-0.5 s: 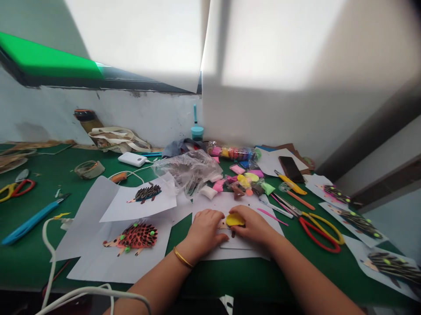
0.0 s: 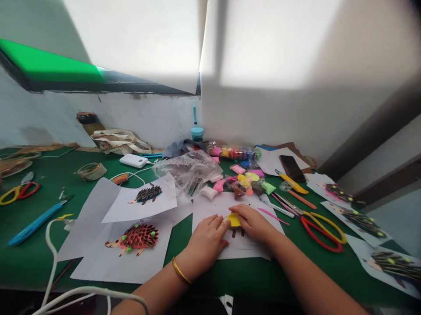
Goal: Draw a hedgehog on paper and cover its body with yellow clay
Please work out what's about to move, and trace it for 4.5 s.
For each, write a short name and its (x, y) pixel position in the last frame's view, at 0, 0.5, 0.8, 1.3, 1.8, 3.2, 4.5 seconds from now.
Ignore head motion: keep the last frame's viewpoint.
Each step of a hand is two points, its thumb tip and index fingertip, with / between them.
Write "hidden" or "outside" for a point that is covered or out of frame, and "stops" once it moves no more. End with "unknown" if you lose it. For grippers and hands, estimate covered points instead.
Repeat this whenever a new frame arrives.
right hand: (239, 216)/(228, 210) (238, 218)/(227, 209) (237, 216)/(228, 207) (237, 215)/(228, 205) (236, 216)/(227, 210) (235, 223)/(226, 223) (236, 223)/(226, 221)

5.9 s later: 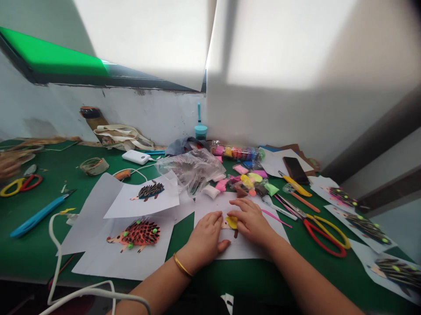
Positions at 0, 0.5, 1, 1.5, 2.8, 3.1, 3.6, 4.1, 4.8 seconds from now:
left hand: (228, 242)/(226, 218) (229, 239)/(226, 219) (229, 240)/(229, 219) (229, 240)/(229, 220) (228, 239)/(226, 214) (224, 236)/(221, 206) (224, 238)/(223, 217) (225, 238)/(226, 214) (234, 239)/(234, 206)
right hand: (240, 222)/(228, 216) (240, 221)/(229, 216) (244, 229)/(229, 223) (244, 233)/(229, 226) (244, 233)/(231, 230) (248, 227)/(233, 218) (250, 231)/(234, 229) (253, 224)/(243, 204) (252, 223)/(238, 206)

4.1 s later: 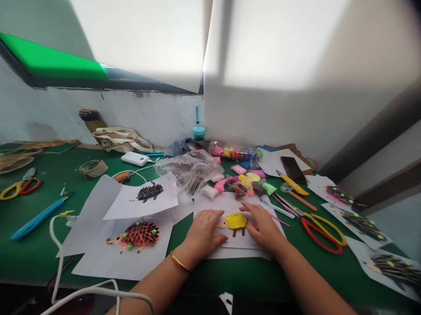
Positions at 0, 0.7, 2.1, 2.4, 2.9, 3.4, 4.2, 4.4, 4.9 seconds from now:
left hand: (224, 238)/(224, 214) (233, 239)/(232, 206) (233, 240)/(232, 205) (232, 239)/(233, 206) (235, 232)/(236, 204) (238, 237)/(238, 205) (237, 238)/(238, 206) (238, 237)/(238, 205) (238, 236)/(245, 211)

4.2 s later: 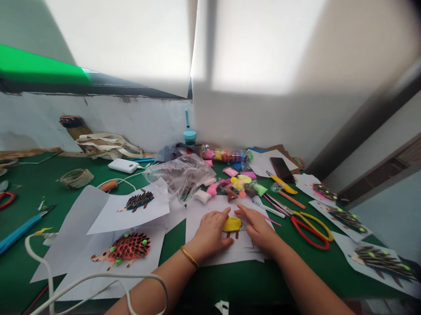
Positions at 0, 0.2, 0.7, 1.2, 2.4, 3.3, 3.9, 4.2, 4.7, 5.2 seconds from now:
left hand: (231, 242)/(231, 210) (232, 242)/(231, 209) (232, 241)/(238, 215) (237, 241)/(242, 224) (239, 247)/(243, 227) (240, 250)/(245, 229) (237, 244)/(239, 222) (234, 243)/(230, 208) stops
right hand: (249, 227)/(236, 206) (249, 227)/(235, 207) (251, 227)/(238, 208) (252, 228)/(240, 208) (255, 230)/(242, 210) (256, 232)/(242, 213) (253, 233)/(238, 214) (250, 231)/(237, 210) (245, 227)/(232, 207) (247, 226)/(235, 206)

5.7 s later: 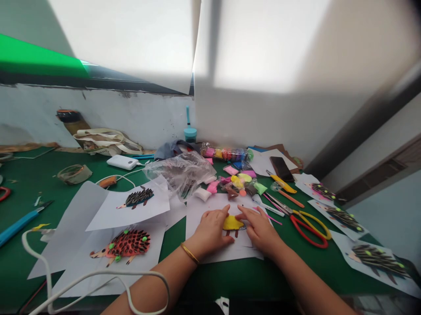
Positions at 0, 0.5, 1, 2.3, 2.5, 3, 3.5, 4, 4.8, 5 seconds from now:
left hand: (234, 241)/(232, 207) (234, 241)/(232, 207) (234, 241)/(232, 206) (225, 241)/(224, 205) stops
right hand: (251, 228)/(237, 208) (257, 234)/(241, 214) (260, 239)/(242, 219) (237, 227)/(236, 205) (233, 227)/(233, 201) (231, 225)/(228, 201) (233, 226)/(232, 200) (236, 221)/(235, 199) (241, 217)/(238, 198) (240, 216)/(239, 198)

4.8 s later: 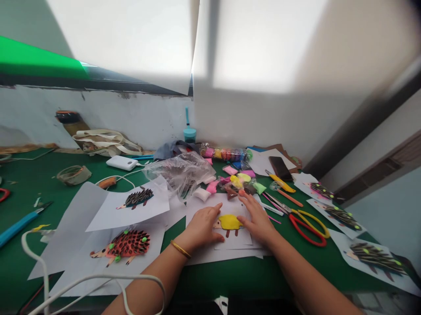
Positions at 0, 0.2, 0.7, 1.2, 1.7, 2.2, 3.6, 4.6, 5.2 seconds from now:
right hand: (239, 216)/(237, 198) (239, 215)/(237, 198) (240, 218)/(237, 199) (240, 217)/(237, 201) (243, 216)/(239, 201) (242, 216)/(238, 203) (242, 218)/(230, 214) (240, 223)/(226, 214) (241, 221)/(229, 210)

